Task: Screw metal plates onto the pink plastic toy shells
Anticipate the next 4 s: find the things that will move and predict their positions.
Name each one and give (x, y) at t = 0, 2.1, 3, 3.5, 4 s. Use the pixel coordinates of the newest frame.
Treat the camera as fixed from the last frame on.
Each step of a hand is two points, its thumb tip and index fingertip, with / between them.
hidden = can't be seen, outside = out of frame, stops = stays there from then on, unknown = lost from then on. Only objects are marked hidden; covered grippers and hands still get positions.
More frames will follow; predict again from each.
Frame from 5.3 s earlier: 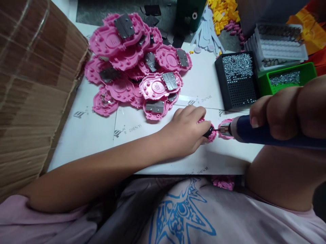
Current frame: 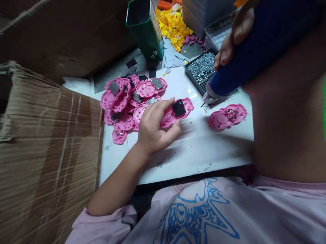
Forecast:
blue electric screwdriver: (260, 47) hidden hidden hidden outside
pink toy shell with dark plate: (174, 113) (183, 123) (189, 123) (190, 122) (190, 125)
left hand: (177, 121)/(176, 99) (193, 130)/(188, 122) (193, 129)/(187, 115) (193, 128)/(187, 115) (191, 135)/(191, 122)

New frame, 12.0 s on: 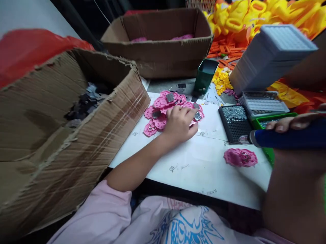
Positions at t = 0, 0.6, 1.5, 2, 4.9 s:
blue electric screwdriver: (288, 138) outside outside outside hidden
pink toy shell: (240, 157) (240, 157) (240, 157) (240, 157) (229, 154)
dark metal plate: hidden hidden hidden (223, 105) (227, 153)
left hand: (197, 125)/(197, 111) (231, 174)/(234, 156) (197, 100)/(197, 97) (223, 106)/(226, 95) (231, 160)/(227, 158)
right hand: outside/(325, 123) outside outside outside unknown

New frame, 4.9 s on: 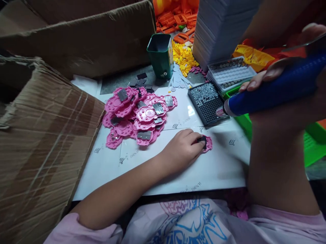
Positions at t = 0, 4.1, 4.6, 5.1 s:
blue electric screwdriver: hidden hidden (228, 119) (244, 61)
dark metal plate: (202, 141) (200, 136) (199, 136) (196, 137)
left hand: (206, 148)/(204, 146) (202, 141)/(201, 144) (199, 142)/(201, 143) (200, 145)/(200, 143)

